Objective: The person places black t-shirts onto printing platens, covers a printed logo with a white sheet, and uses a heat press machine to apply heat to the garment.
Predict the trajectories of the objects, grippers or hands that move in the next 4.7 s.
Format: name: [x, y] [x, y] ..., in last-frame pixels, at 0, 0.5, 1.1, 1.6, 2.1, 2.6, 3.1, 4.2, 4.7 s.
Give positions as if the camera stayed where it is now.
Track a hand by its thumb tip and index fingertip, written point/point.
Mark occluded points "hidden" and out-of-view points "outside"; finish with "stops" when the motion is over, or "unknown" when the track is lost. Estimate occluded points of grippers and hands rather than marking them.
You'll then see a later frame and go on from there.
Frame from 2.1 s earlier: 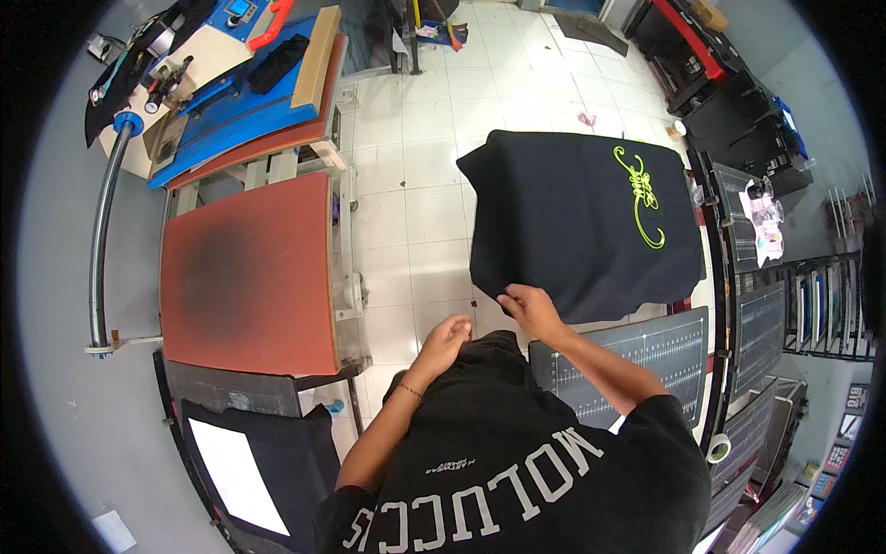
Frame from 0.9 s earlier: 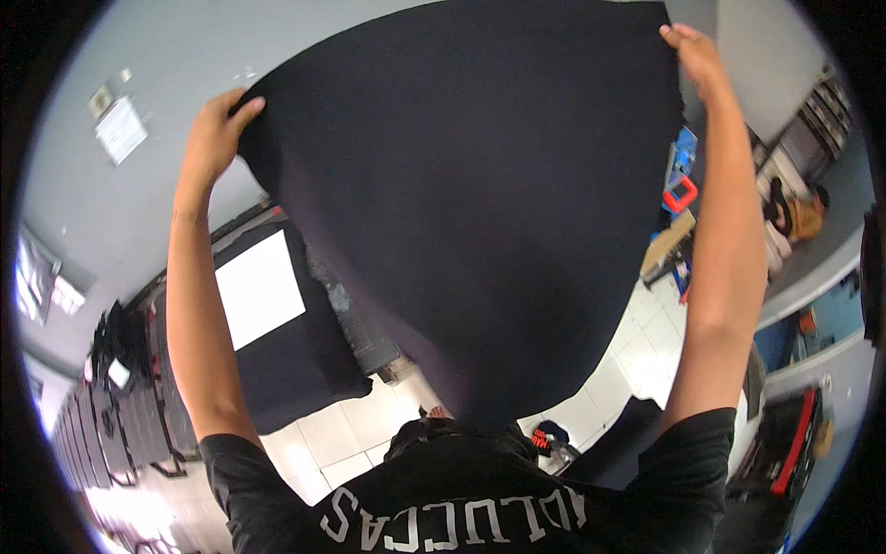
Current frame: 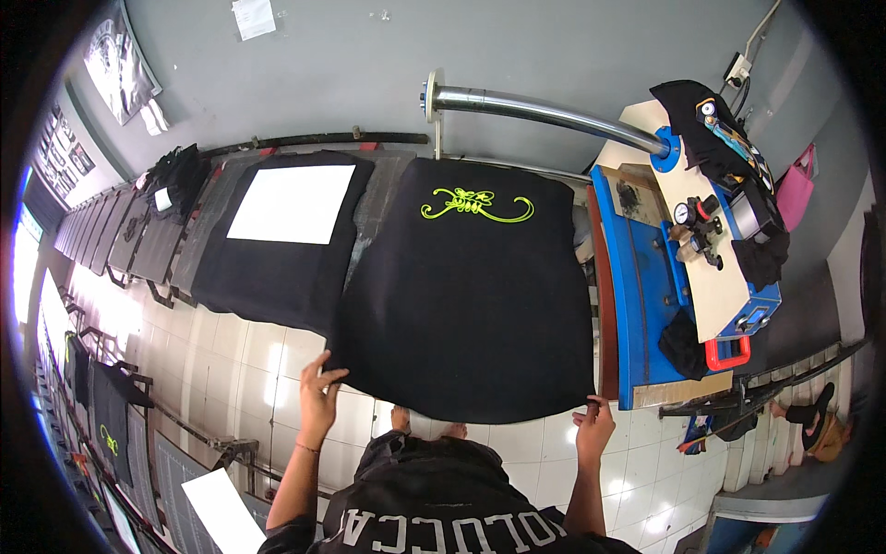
black t-shirt with neon green logo: [467, 294] [474, 310] stops
white paper sheet: [224, 512] [224, 512] [232, 530] [254, 318] [465, 244] [477, 238] [600, 256] stops
left hand: [338, 386]/[346, 373] [356, 429]/[360, 416] [245, 490]/[221, 487] [344, 320]/[340, 281] [525, 289]/[541, 268] [534, 291]/[548, 270] [547, 326]/[551, 294] [715, 372]/[704, 318] [623, 432]/[625, 400]
right hand: [594, 402]/[589, 398] [601, 425]/[597, 421] [494, 383]/[491, 376] [490, 398]/[489, 383] [687, 420]/[694, 404] [694, 357]/[716, 345] [688, 352]/[713, 350] [740, 347]/[755, 327] [744, 339]/[756, 323]

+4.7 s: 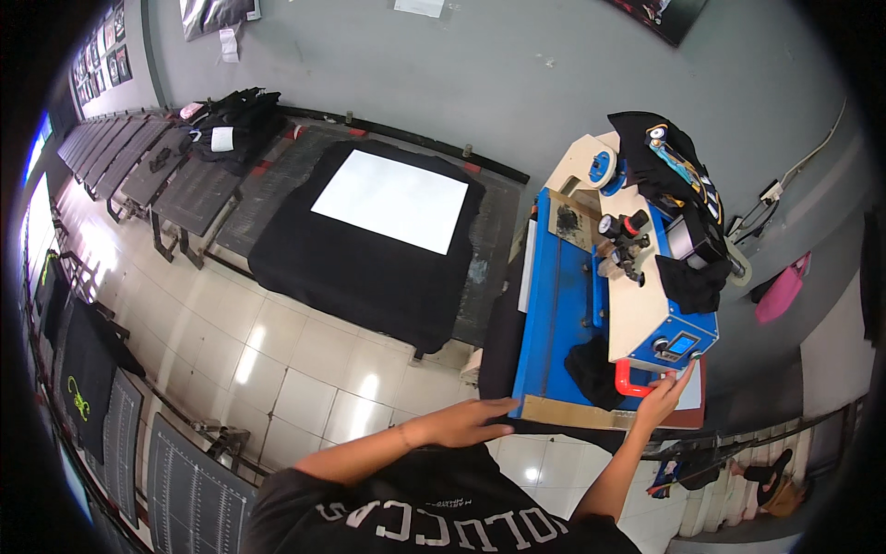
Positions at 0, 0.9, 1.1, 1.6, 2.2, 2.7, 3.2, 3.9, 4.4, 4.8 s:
white paper sheet: [392, 199] [392, 199] [392, 199] [387, 204] [404, 220] [479, 204] [447, 114] [241, 254] [236, 257] [201, 323]
left hand: [509, 431]/[520, 402] [291, 317]/[296, 318] [299, 288]/[301, 288] [295, 202]/[297, 208] unknown
right hand: [675, 374]/[692, 361] [317, 215]/[322, 203] [316, 223]/[322, 212] [316, 215]/[324, 206] [413, 175]/[415, 182] [520, 154]/[524, 160] [430, 115]/[435, 119] [347, 164]/[357, 153] [436, 176]/[446, 166] [447, 205]/[462, 194]

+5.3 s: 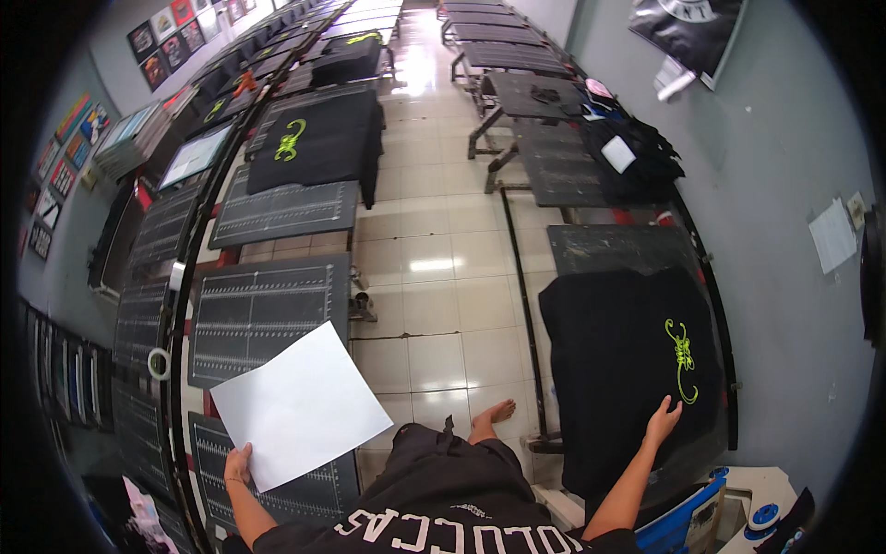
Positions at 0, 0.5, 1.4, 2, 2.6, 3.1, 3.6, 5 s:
black t-shirt with neon green logo: [671, 501] [671, 501] [671, 501] [570, 533] [584, 521] [583, 521] [571, 523] outside
white paper sheet: [299, 406] [265, 428] hidden hidden hidden hidden hidden hidden
blue and cream heat press head with red handle: [720, 529] [720, 529] [720, 529] [720, 529] [720, 529] [720, 529] outside outside
left hand: [251, 442]/[251, 440] [291, 387]/[275, 371] [518, 534]/[530, 514] [525, 526]/[514, 522] [507, 521]/[494, 504] [508, 523]/[490, 504] [506, 522]/[494, 513] [518, 525]/[510, 521]
right hand: [670, 397]/[682, 401] [635, 455]/[657, 438] outside stops

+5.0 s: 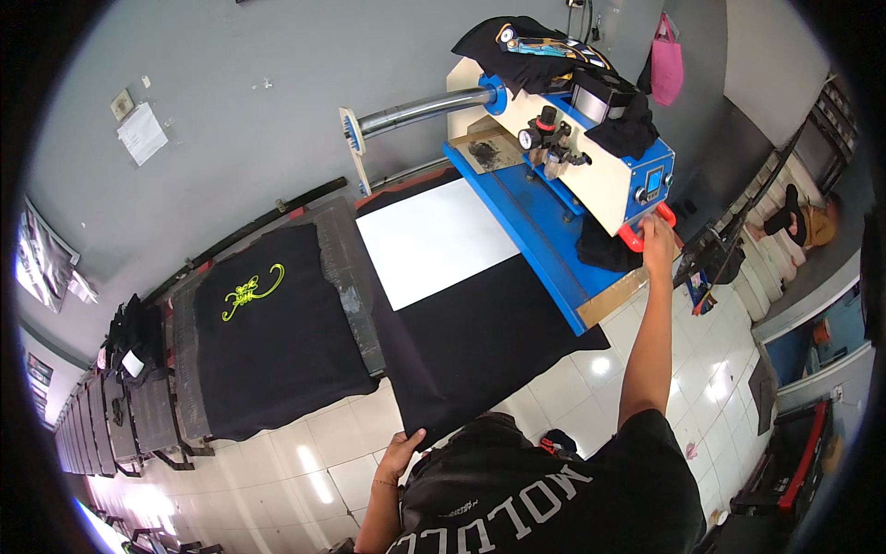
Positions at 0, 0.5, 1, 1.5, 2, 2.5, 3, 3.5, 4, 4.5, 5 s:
black t-shirt with neon green logo: [464, 312] [479, 296] [471, 294] [440, 332] [257, 302] [193, 336] [257, 363] [268, 357] [293, 340] stops
white paper sheet: [436, 242] [436, 242] [444, 240] [429, 255] [307, 244] [217, 237] [256, 297] [261, 299] [252, 296] stops
blue and cream heat press head with red handle: [570, 173] [613, 151] stops
left hand: [423, 430]/[429, 431] [416, 430]/[422, 431] [414, 426]/[418, 430] [248, 421]/[232, 398] [110, 295]/[119, 290] [123, 405]/[128, 392] [231, 447]/[239, 448] [236, 451]/[245, 451] [323, 452]/[327, 452] [506, 432]/[505, 430] [554, 461]/[545, 461]
right hand: [648, 217]/[642, 226] [656, 216]/[668, 204] [598, 317]/[580, 331] [654, 198]/[628, 176] [298, 106]/[303, 114] [298, 253]/[312, 229] [379, 379]/[379, 376] [390, 385]/[400, 386] [485, 435]/[492, 430] [528, 492]/[538, 484] [542, 481]/[546, 478]

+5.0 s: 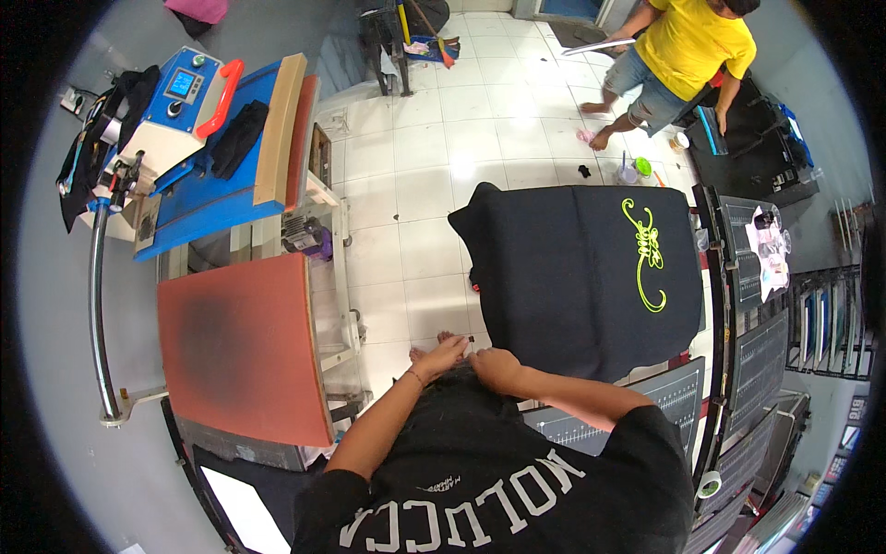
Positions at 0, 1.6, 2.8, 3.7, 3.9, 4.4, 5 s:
black t-shirt with neon green logo: [581, 280] [581, 288] [138, 364] [174, 390] [220, 367] [251, 359] [254, 345]
white paper sheet: outside outside outside outside outside outside [549, 550]
left hand: [468, 342]/[468, 343] [478, 342]/[482, 332] unknown
right hand: [479, 369]/[480, 362] [528, 300]/[531, 300] unknown

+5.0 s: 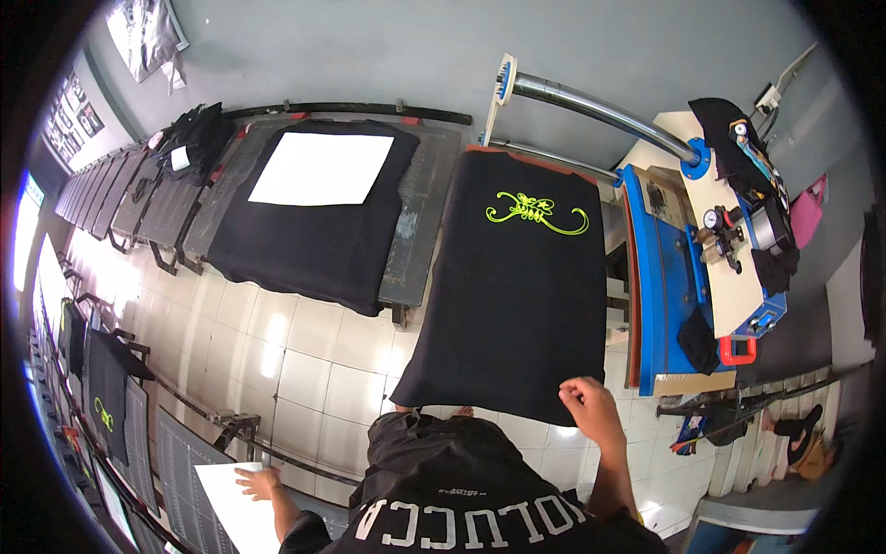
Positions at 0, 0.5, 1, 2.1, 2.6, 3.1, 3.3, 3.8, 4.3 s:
white paper sheet: [241, 508] [263, 313] [496, 222] [532, 228] [559, 236] [559, 236] [559, 236] [559, 236] hidden
blue and cream heat press head with red handle: [713, 263] [713, 263] [713, 263] [707, 259] [699, 257] [692, 255] [690, 254] [696, 253] [714, 255]
left hand: [263, 472]/[235, 467] [322, 311]/[308, 289] [568, 281]/[582, 258] [474, 245]/[455, 233] [532, 271]/[521, 272] [584, 280]/[578, 285] [597, 283]/[589, 290] [507, 355]/[501, 359] [413, 420]/[416, 422]
right hand: [564, 393]/[567, 388] [666, 374]/[667, 367] [718, 391]/[729, 381] [710, 341]/[722, 348] [743, 345]/[749, 335] [751, 348]/[765, 330] [749, 349]/[764, 330] [754, 350]/[769, 333] [551, 328]/[549, 315]

